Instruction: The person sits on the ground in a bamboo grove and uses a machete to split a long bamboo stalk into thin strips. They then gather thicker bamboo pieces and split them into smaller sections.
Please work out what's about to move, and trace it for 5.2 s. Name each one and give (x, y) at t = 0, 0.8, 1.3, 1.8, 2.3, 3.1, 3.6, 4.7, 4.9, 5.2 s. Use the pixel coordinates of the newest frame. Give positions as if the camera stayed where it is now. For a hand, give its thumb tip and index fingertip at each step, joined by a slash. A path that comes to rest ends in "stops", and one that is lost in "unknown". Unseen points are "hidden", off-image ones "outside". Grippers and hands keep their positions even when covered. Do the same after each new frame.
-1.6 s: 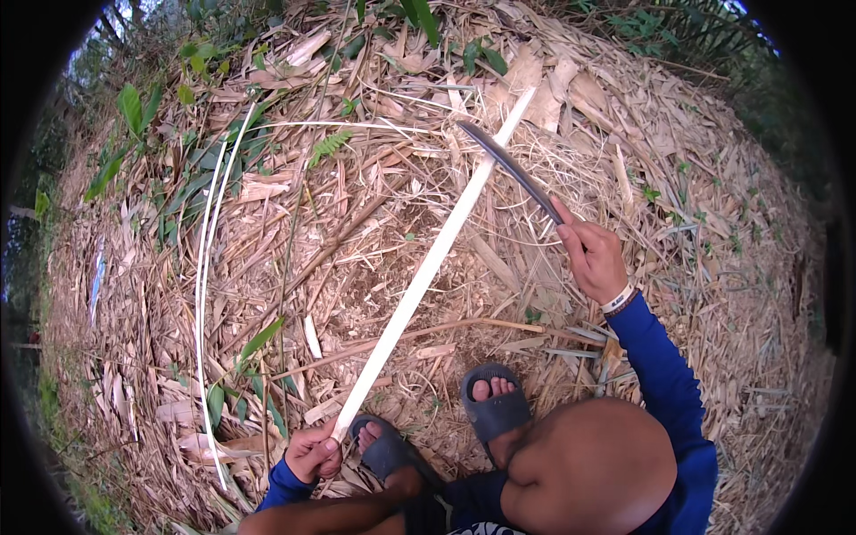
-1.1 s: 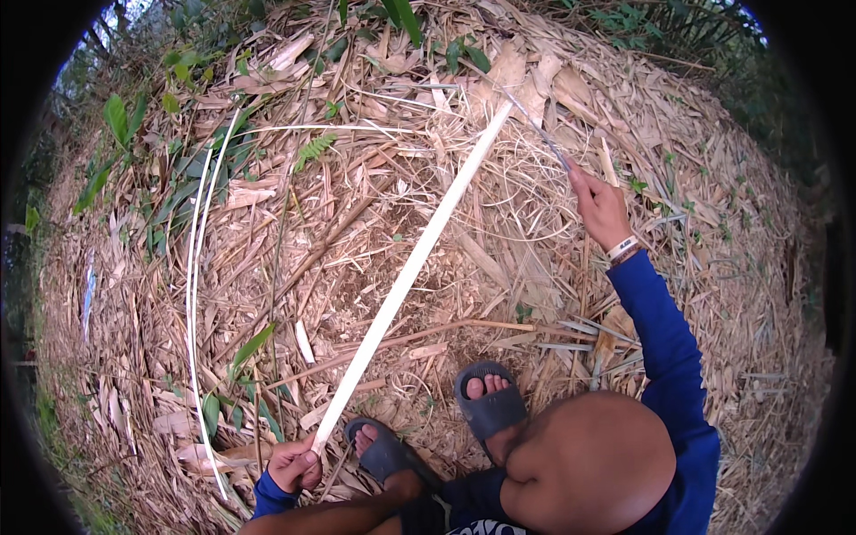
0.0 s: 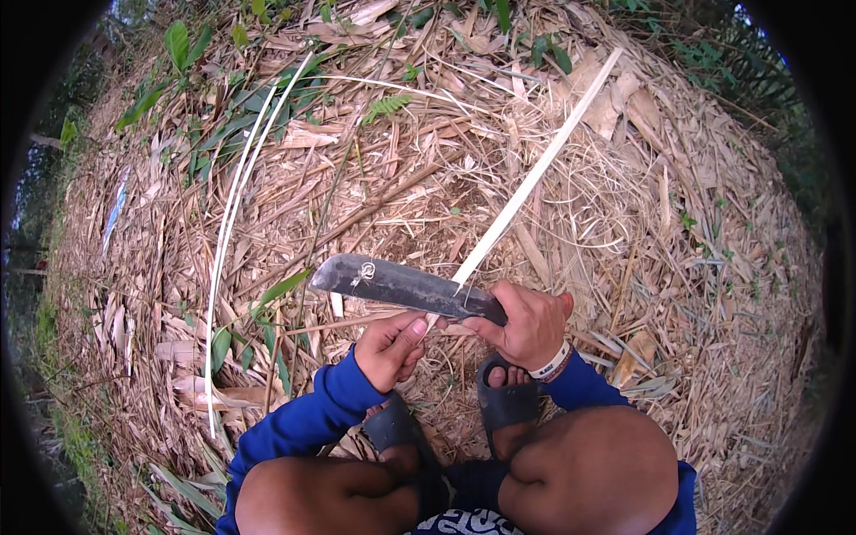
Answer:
machete: (431, 294) (436, 273) (443, 288) (519, 223) (632, 145) (415, 293) (446, 273) (567, 167) (448, 248) (434, 280)
long pale bamboo strip: (484, 245) (459, 218) (501, 243) (491, 250) (485, 264) (478, 221) (498, 229) (469, 215) (498, 215) (501, 228)
left hand: (421, 321)/(437, 339) (389, 331)/(404, 306) (404, 354)/(421, 326) (369, 381)/(389, 355) (320, 404)/(340, 385) (424, 315)/(419, 343) (422, 336)/(429, 306) (386, 333)/(392, 304) (423, 316)/(425, 289) (435, 325)/(437, 309)
right hand: (466, 320)/(499, 301) (487, 307)/(514, 293) (479, 315)/(511, 294) (546, 257)/(573, 247) (650, 178)/(653, 193) (451, 323)/(482, 299) (485, 300)/(517, 283) (585, 220)/(590, 230) (492, 289)/(518, 277) (468, 318)/(499, 299)

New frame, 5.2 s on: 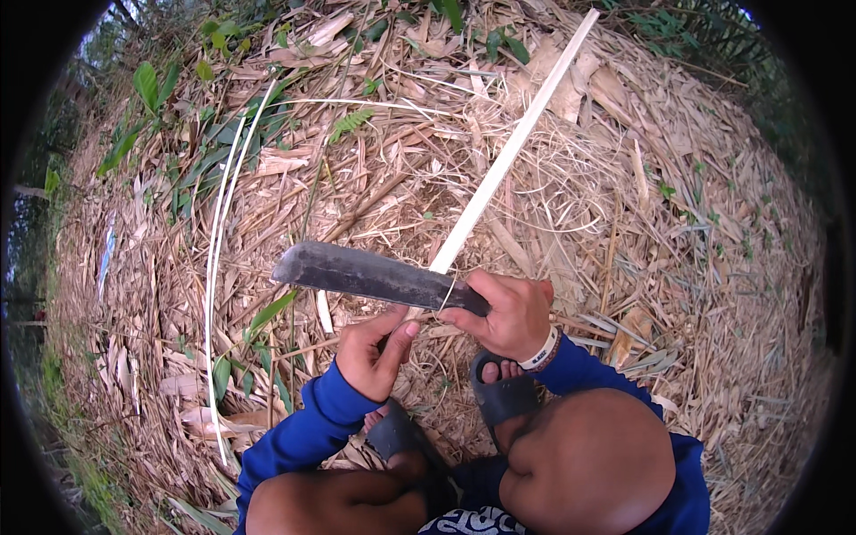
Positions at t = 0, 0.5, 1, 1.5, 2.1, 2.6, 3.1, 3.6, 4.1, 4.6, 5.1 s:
machete: (405, 284) (410, 285) (455, 225) (546, 141) (608, 105) (630, 144) (381, 286) (385, 301) (394, 309) (492, 198) (414, 282)
long pale bamboo strip: (465, 225) (472, 224) (486, 219) (488, 245) (476, 251) (409, 208) (448, 212) (462, 229) (467, 233) (451, 258) (450, 243)
left hand: (412, 327)/(414, 312) (410, 341)/(410, 314) (406, 350)/(409, 316) (378, 383)/(386, 353) (343, 397)/(352, 374) (356, 340)/(357, 308) (412, 313)/(421, 325) (416, 329)/(420, 346) (417, 337)/(418, 358) (397, 362)/(405, 327) (401, 348)/(409, 313)
right hand: (442, 316)/(472, 295) (451, 316)/(486, 294) (489, 269)/(523, 259) (565, 191)/(579, 199) (625, 139)/(631, 158) (635, 165)/(619, 190) (427, 317)/(452, 289) (427, 331)/(453, 298) (434, 333)/(461, 292) (517, 237)/(543, 238) (462, 312)/(490, 295)

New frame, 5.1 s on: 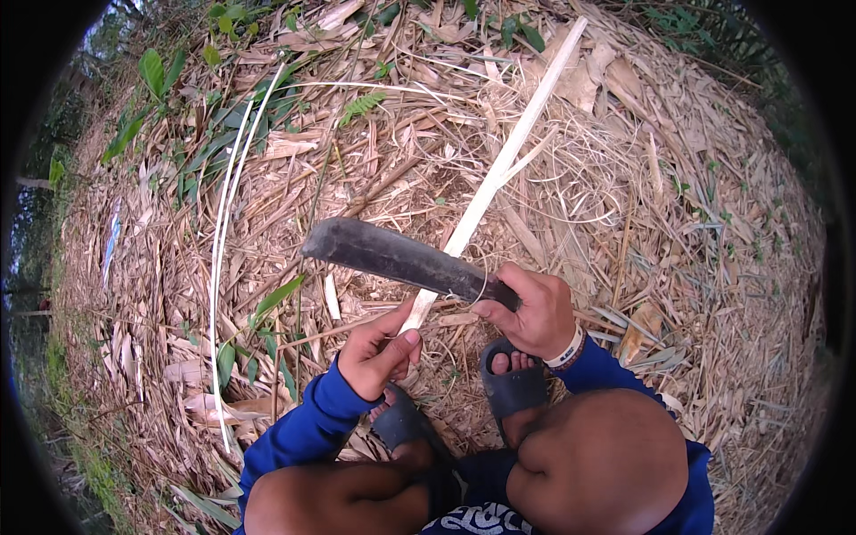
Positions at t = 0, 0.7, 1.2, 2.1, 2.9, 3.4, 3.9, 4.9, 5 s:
machete: (428, 269) (467, 238) (527, 209) (509, 207) (477, 261) (486, 267) (546, 219) (614, 179) (588, 180)
long pale bamboo strip: (465, 230) (490, 235) (490, 238) (500, 245) (529, 250) (529, 257) (510, 254) (479, 217) (487, 251)
left hand: (412, 338)/(422, 301) (390, 371)/(402, 334) (352, 395)/(367, 366) (362, 398)/(377, 379) (463, 324)/(471, 323) (453, 340)/(463, 338) (425, 347)/(434, 349) (426, 308)/(436, 313) (446, 310)/(455, 310)
right hand: (477, 302)/(505, 285) (506, 277)/(540, 260) (559, 242)/(584, 235) (559, 265)/(553, 227) (519, 303)/(541, 279) (524, 307)/(557, 283) (575, 257)/(607, 249) (589, 219)/(569, 226) (550, 227)/(538, 234)

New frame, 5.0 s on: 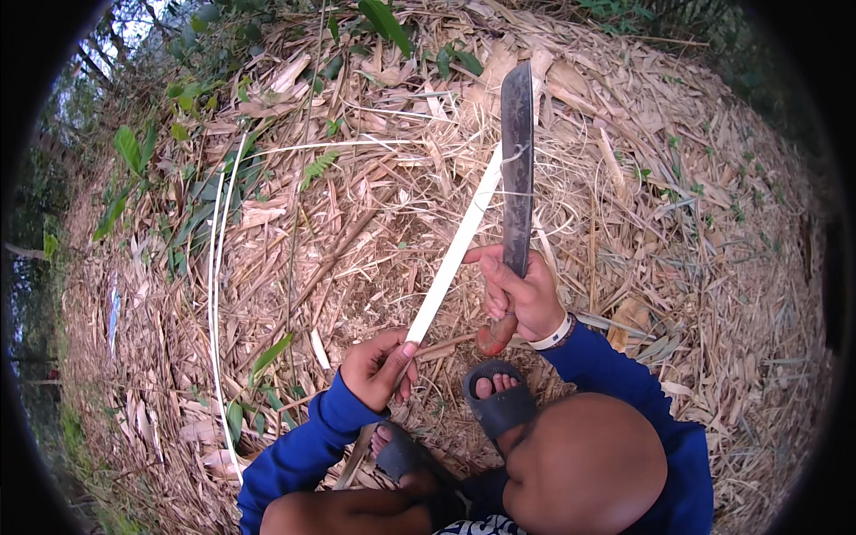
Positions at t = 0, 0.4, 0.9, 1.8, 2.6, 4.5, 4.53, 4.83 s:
machete: (518, 203) (558, 185) (391, 326) (544, 177) (500, 256) hidden hidden hidden
long pale bamboo strip: (439, 289) (465, 295) (435, 276) (436, 292) (251, 195) hidden hidden hidden
left hand: (409, 349)/(420, 347) (408, 398)/(417, 379) (414, 347)/(425, 334) (374, 402)/(383, 372) (181, 349)/(180, 329) unknown
right hand: (486, 258)/(479, 266) (515, 207)/(523, 222) (429, 351)/(456, 327) (547, 217)/(558, 236) (545, 281)/(532, 239) unknown

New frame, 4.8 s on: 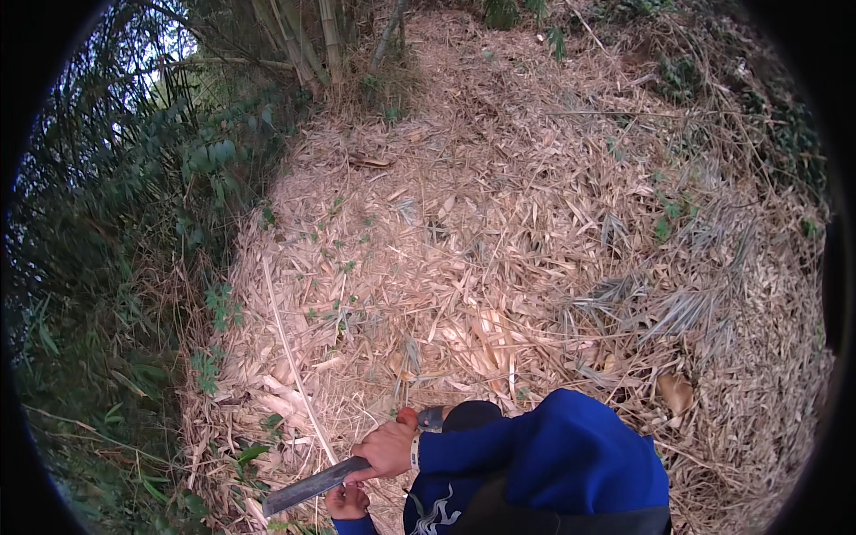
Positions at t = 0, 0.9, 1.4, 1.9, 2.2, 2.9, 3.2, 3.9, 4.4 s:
machete: (334, 475) (320, 393) (258, 356) (232, 398) outside outside outside outside outside
long pale bamboo strip: (297, 381) (306, 379) (335, 438) outside (399, 529) outside outside outside outside
left hand: (350, 480)/(352, 478) (370, 477)/(354, 464) (461, 525)/(443, 520) (548, 526)/(532, 532) (520, 505)/(521, 502) (538, 527)/(546, 520) (533, 529)/(539, 523) (515, 530)/(522, 524) outside
right hand: (355, 481)/(375, 458) (335, 391)/(357, 374) (270, 351)/(289, 338) (245, 390)/(266, 383) (349, 517)/(340, 494) outside outside outside outside

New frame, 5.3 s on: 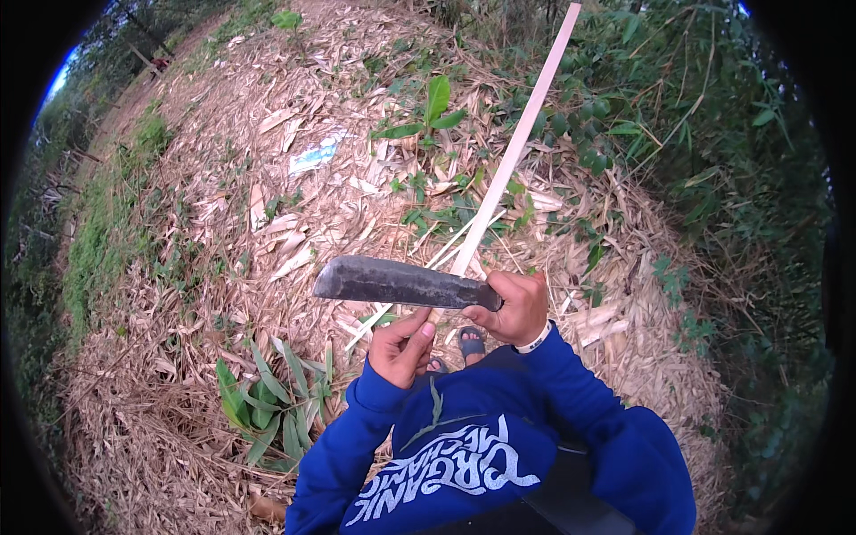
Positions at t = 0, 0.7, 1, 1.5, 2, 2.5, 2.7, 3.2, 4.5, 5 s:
machete: (428, 288) (401, 314) (453, 234) (425, 270) (400, 283) (503, 105) (518, 110) (356, 301) (395, 314) (433, 322)
long pale bamboo strip: (479, 227) (446, 221) (472, 233) (449, 225) (419, 218) (417, 281) (359, 313) (360, 299) (442, 212) (527, 216)
left hand: (429, 328)/(435, 302) (408, 324)/(417, 314) (418, 346)/(425, 321) (409, 348)/(420, 325) (385, 366)/(394, 341) (372, 441)/(380, 417) (363, 429)/(367, 408) (373, 421)/(374, 395) (403, 340)/(404, 320) (451, 329)/(456, 297)
right hand: (459, 311)/(499, 297) (432, 327)/(467, 296) (474, 272)/(507, 264) (453, 292)/(494, 278) (425, 300)/(465, 272) (513, 130)/(531, 158) (530, 137)/(530, 174) (382, 318)/(421, 284) (421, 337)/(449, 327) (458, 345)/(493, 334)

